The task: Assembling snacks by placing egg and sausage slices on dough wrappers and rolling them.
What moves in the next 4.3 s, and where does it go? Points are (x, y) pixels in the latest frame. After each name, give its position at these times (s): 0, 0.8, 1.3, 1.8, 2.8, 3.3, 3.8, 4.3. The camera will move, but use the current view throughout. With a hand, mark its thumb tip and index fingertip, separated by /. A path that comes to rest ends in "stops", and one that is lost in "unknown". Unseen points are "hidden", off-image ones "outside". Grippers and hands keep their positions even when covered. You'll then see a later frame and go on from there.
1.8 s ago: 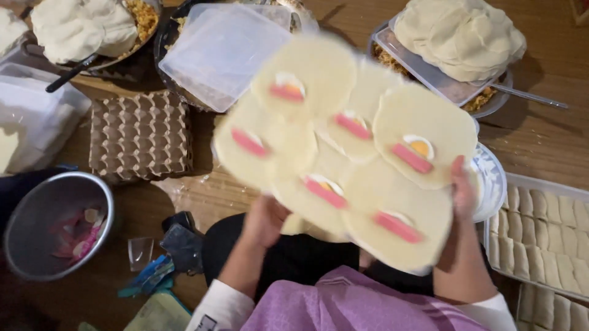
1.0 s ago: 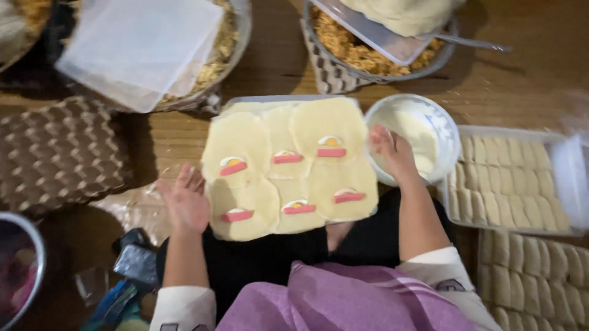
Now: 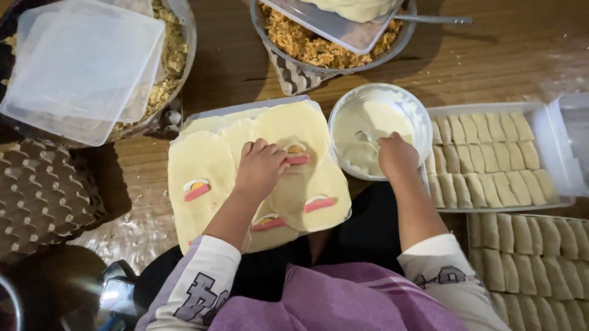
metal sauce spoon: (372, 140) (365, 156) (366, 144) (353, 155) (336, 204) (334, 204) (378, 151) (355, 162)
left hand: (286, 165)/(283, 161) (178, 191)/(170, 189) (153, 250)/(142, 247) (148, 254)/(145, 252) (145, 256)/(144, 256) (150, 254)/(146, 256) (149, 255)/(148, 254) (144, 255)/(144, 253)
right hand: (386, 146)/(381, 148) (384, 172)/(379, 163) (369, 150)/(363, 142) (357, 155)/(362, 162) (359, 218)/(351, 211) (360, 220)/(349, 212) (395, 158)/(384, 154) (365, 165)/(361, 164)

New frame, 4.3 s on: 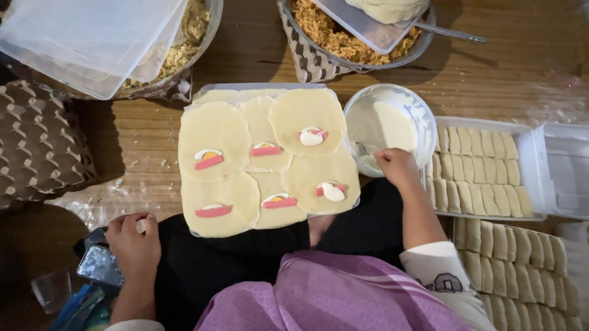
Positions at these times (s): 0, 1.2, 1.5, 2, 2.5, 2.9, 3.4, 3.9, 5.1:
metal sauce spoon: (369, 154) (390, 133) (376, 161) (373, 160) (326, 170) (373, 153) (377, 162) (238, 154) (398, 163)
right hand: (380, 157)/(375, 157) (401, 142)/(400, 139) (384, 161)/(380, 165) (390, 174)/(390, 168) (349, 187)/(350, 190) (386, 150)/(382, 153) (399, 171)/(393, 169) (264, 166)/(254, 158) (412, 161)/(408, 167)

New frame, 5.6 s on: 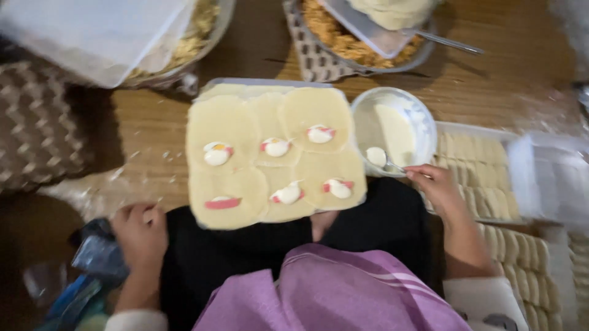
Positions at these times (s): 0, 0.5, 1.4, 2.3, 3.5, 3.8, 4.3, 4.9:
metal sauce spoon: (388, 164) (236, 198) (396, 165) (366, 186) (341, 132) (361, 132) (386, 167) (400, 168)
right hand: (408, 173)/(408, 167) (261, 204)/(253, 200) (409, 166)/(406, 169) (383, 197)/(378, 192) (360, 147)/(357, 143) (377, 143)/(375, 136) (396, 166)/(395, 168) (413, 166)/(411, 170)

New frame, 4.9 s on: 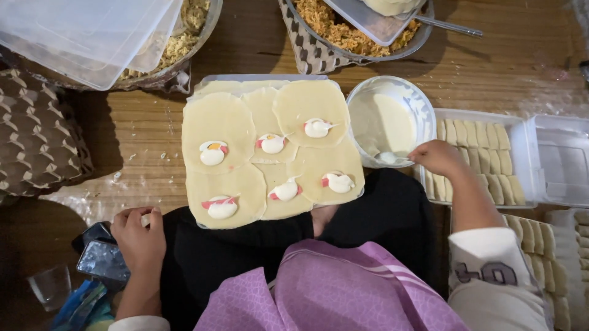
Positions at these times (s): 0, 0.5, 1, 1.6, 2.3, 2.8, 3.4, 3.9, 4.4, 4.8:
metal sauce spoon: (399, 159) (292, 135) (292, 120) (396, 158) (372, 149) (229, 134) (350, 94) (393, 156) (410, 125) (412, 143)
left hand: (152, 212)/(152, 210) (148, 212)/(145, 213) (146, 212)/(144, 215) (151, 211)/(153, 212) (148, 210)/(146, 210) (89, 125)/(87, 121) (182, 163)/(176, 159) (187, 172)/(184, 172) (191, 156)/(188, 153) (176, 143)/(176, 143)
right hand: (412, 157)/(410, 161) (319, 143)/(316, 136) (329, 128)/(322, 123) (415, 156)/(416, 166) (384, 153)/(385, 156) (281, 142)/(275, 133) (386, 107)/(381, 99) (414, 160)/(419, 153) (427, 132)/(428, 135) (437, 150)/(432, 145)

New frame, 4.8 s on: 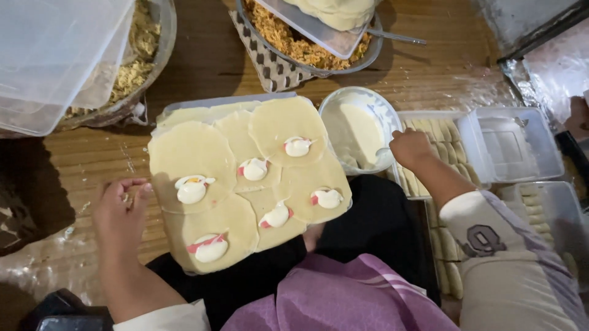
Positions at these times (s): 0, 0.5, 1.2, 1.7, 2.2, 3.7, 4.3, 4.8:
metal sauce spoon: (387, 149) (370, 147) (221, 163) (372, 153) (359, 160) stops
left hand: (146, 187)/(145, 187) (139, 189)/(125, 174) (170, 219)/(160, 210) (164, 213)/(163, 216) (159, 202)/(161, 208) (139, 203)/(141, 196) (140, 190)/(142, 188) (172, 193)/(165, 174)
right hand: (408, 152)/(402, 147) (401, 157)/(392, 151) (256, 171)/(241, 165) (389, 151)/(385, 146) (336, 133)/(336, 123) (166, 194)/(150, 193) (229, 184)/(228, 178) (191, 176)/(192, 175)

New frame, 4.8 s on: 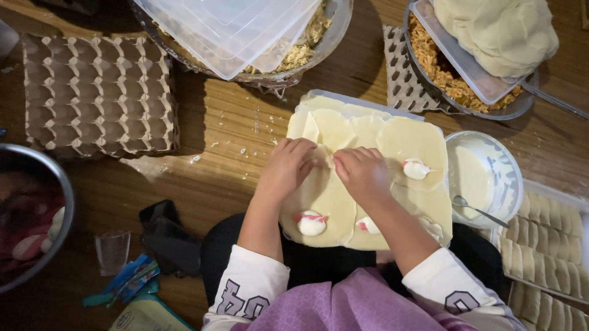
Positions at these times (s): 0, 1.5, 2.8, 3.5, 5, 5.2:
dough wrapper with egg and sausage: (325, 143) (326, 140) (328, 120) (333, 110) (446, 201) (478, 210)
left hand: (313, 166)/(316, 149) (317, 173)/(320, 147) (317, 118)/(318, 114) (319, 107)/(317, 104) (389, 190)/(455, 171) (459, 191)/(483, 187)
right hand: (336, 159)/(336, 158) (350, 131)/(350, 127) (345, 129)/(344, 121) (348, 118)/(348, 116) (430, 224)/(461, 170) (483, 223)/(478, 184)

